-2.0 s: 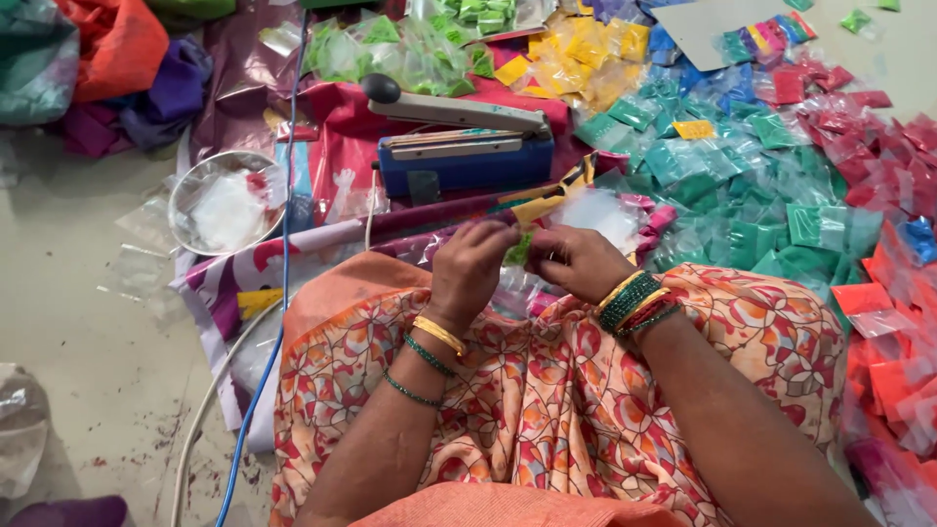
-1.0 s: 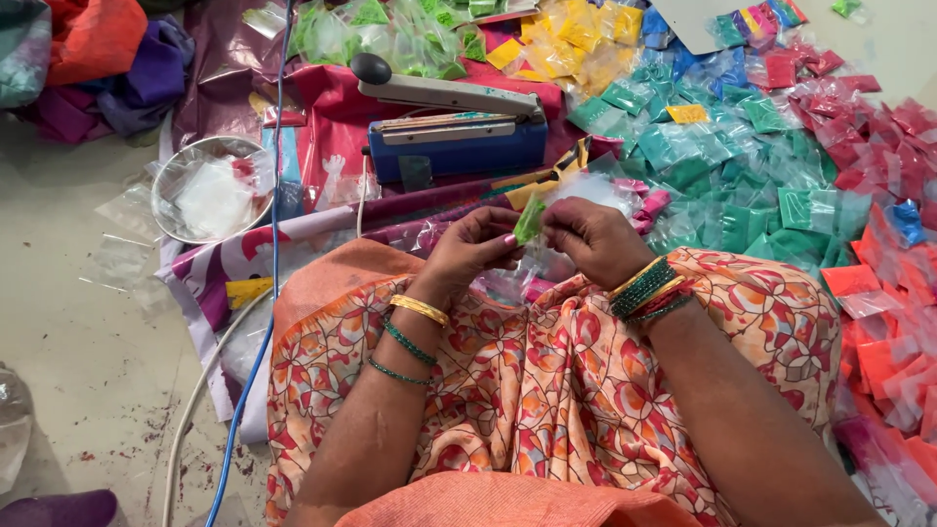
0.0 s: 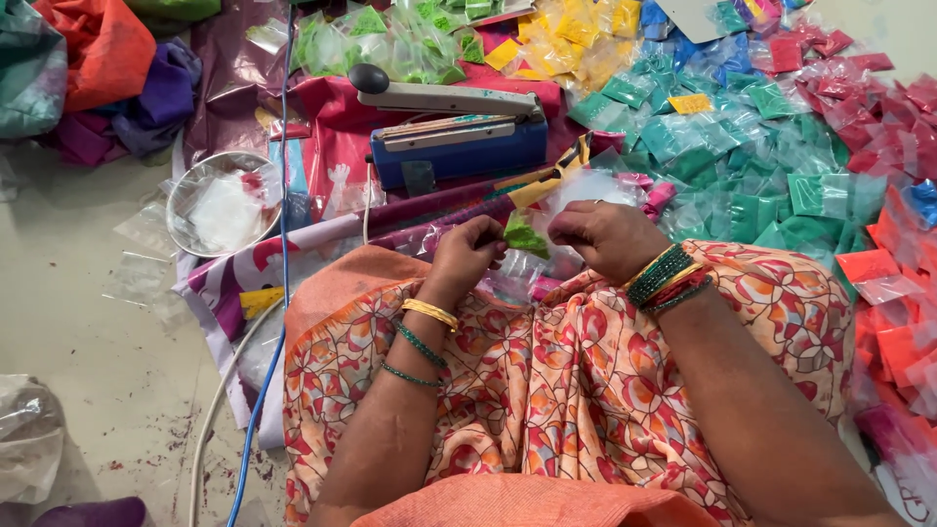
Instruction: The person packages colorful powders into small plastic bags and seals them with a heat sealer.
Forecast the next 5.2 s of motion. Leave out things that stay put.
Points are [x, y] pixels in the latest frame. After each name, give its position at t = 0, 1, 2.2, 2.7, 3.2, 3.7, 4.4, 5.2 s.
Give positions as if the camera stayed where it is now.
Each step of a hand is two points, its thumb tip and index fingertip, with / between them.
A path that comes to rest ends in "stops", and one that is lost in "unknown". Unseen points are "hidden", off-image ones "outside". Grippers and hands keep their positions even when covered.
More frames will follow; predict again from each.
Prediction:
small green powder packet: [526, 234] [513, 237] [523, 233] [520, 226] [527, 236] [516, 233] [470, 197] [464, 206]
left hand: [505, 245]/[503, 238] [496, 214]/[499, 211] [506, 223]/[511, 217] [504, 212]/[507, 210] [508, 223]/[508, 220] [494, 216]/[495, 213] [441, 192]/[442, 191] [421, 87]/[393, 54]
right hand: [567, 243]/[557, 238] [537, 252]/[538, 236] [542, 230]/[539, 225] [540, 217]/[536, 216] [549, 218]/[543, 219] [543, 217]/[535, 220] [486, 208]/[475, 202] [474, 204]/[471, 202]

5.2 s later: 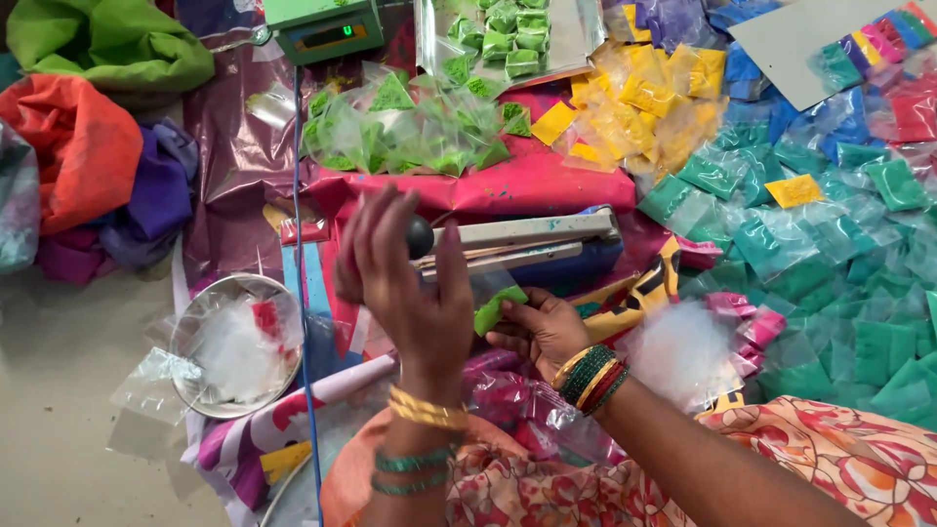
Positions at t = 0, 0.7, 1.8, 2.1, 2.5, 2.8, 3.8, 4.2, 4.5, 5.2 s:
small green powder packet: [496, 303] [530, 266] [530, 266] [530, 266] [525, 269] [527, 271] [522, 264] [538, 283] [531, 288] [547, 291]
left hand: [450, 227]/[412, 195] [462, 204]/[417, 186] [465, 209]/[416, 187] [473, 212]/[415, 178] [473, 215]/[418, 177] [449, 269]/[419, 253] [502, 274]/[510, 276] [513, 292]/[518, 293] stops
right hand: [509, 302]/[503, 296] [543, 270]/[542, 268] [575, 280]/[544, 298] [576, 280]/[548, 297] [559, 275]/[547, 283] [557, 271]/[551, 284] [554, 275]/[546, 274] [555, 278]/[552, 275] [546, 275]/[546, 274] [558, 292]/[546, 282]

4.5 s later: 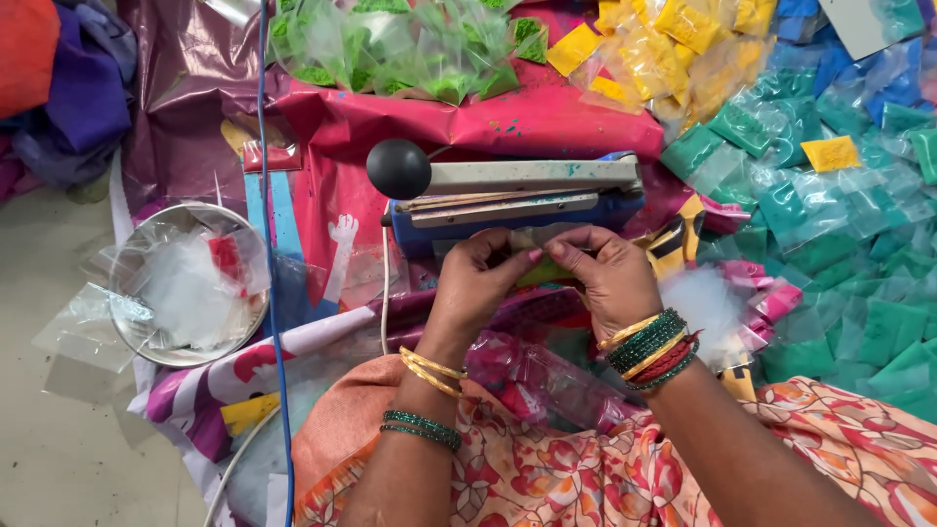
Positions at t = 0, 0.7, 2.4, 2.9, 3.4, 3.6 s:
small green powder packet: [542, 258] [557, 262] hidden outside hidden hidden
left hand: [536, 254]/[533, 252] [530, 259]/[532, 258] [507, 302]/[532, 305] [532, 345]/[565, 337] [207, 381]/[274, 307] [223, 360]/[287, 295]
right hand: [559, 245]/[559, 243] [573, 265]/[559, 252] unknown

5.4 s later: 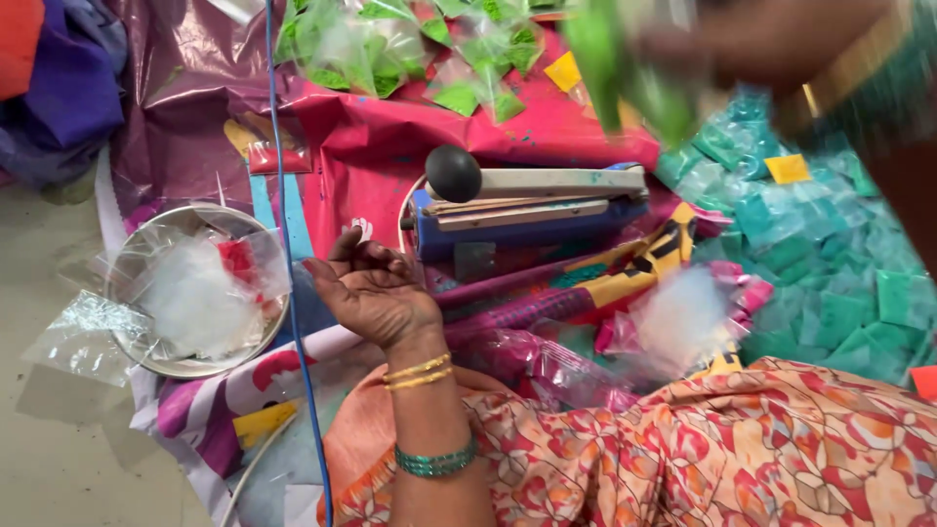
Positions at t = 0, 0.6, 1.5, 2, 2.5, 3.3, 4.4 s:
handful of green powder packets: hidden [558, 347] [571, 336] [581, 353] hidden hidden hidden
small green powder packet: hidden hidden hidden [611, 359] [621, 376] [600, 365] [622, 380]
left hand: [299, 267]/[352, 236] [315, 235]/[364, 218] [560, 410]/[580, 394] [582, 372]/[588, 369] [612, 372]/[602, 337] [582, 326]/[578, 329] [597, 343]/[595, 339]

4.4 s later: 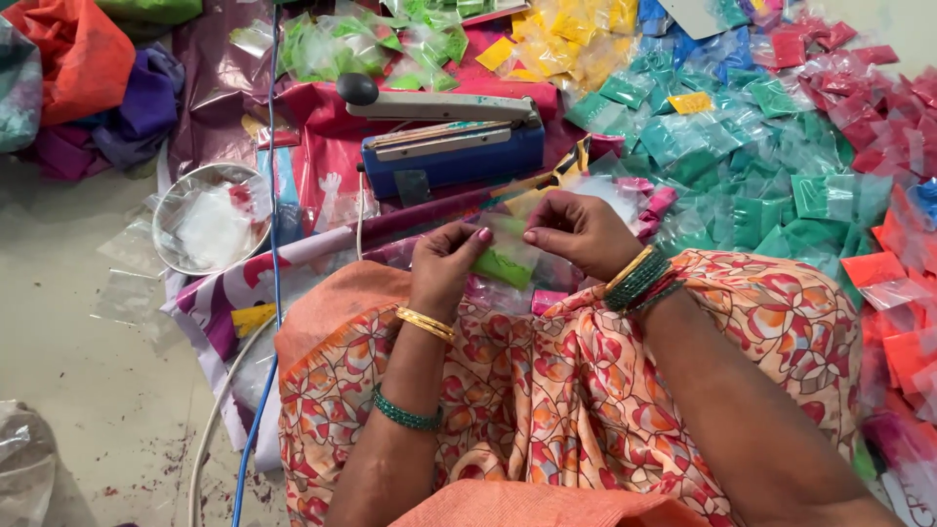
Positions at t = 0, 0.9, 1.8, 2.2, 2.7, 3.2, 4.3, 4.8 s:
blue heat sealer with lever: [452, 148] [452, 148] [452, 148] [452, 148] [466, 133] [472, 148] [470, 148] [464, 143]
small green powder packet: [505, 256] [512, 228] [461, 202] [445, 192] [465, 168] [474, 166] stops
left hand: [486, 232]/[489, 233] [483, 223]/[486, 221] [405, 203]/[382, 189] [392, 43]/[360, 13] [436, 76]/[398, 41] [423, 99]/[385, 82] [421, 103]/[385, 98] [420, 102]/[383, 82]
right hand: [530, 238]/[533, 234] [538, 211]/[533, 214] [473, 213]/[465, 214] [456, 202]/[453, 204] [469, 175]/[464, 173] [476, 175]/[473, 168] [471, 209]/[475, 196] [475, 203]/[476, 201]

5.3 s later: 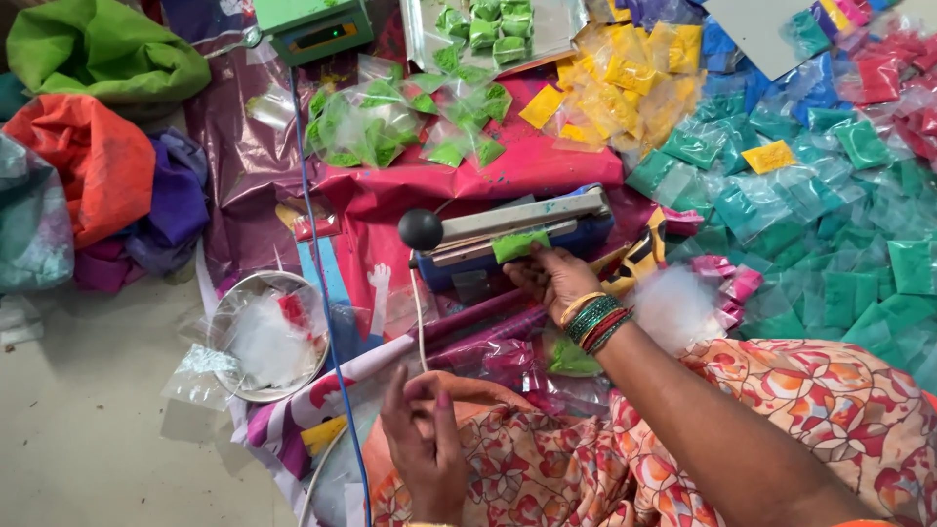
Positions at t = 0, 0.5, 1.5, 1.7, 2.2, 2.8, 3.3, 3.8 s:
small green powder packet: [520, 243] [511, 255] [502, 410] [509, 408] outside hidden hidden hidden
small green powder packet: hidden hidden hidden hidden hidden hidden [558, 317] [529, 376]
left hand: [444, 396]/[401, 367] [468, 403]/[445, 382] [487, 406]/[476, 399] [485, 403]/[478, 393] [463, 383]/[443, 367] [469, 383]/[447, 362] [488, 378]/[465, 357] [536, 375]/[533, 361]
right hand: [537, 246]/[529, 252] [534, 259]/[526, 257] [502, 390]/[495, 386] [512, 390]/[507, 386] outside [762, 375]/[756, 350] [567, 356]/[558, 346] [560, 404]/[554, 389]

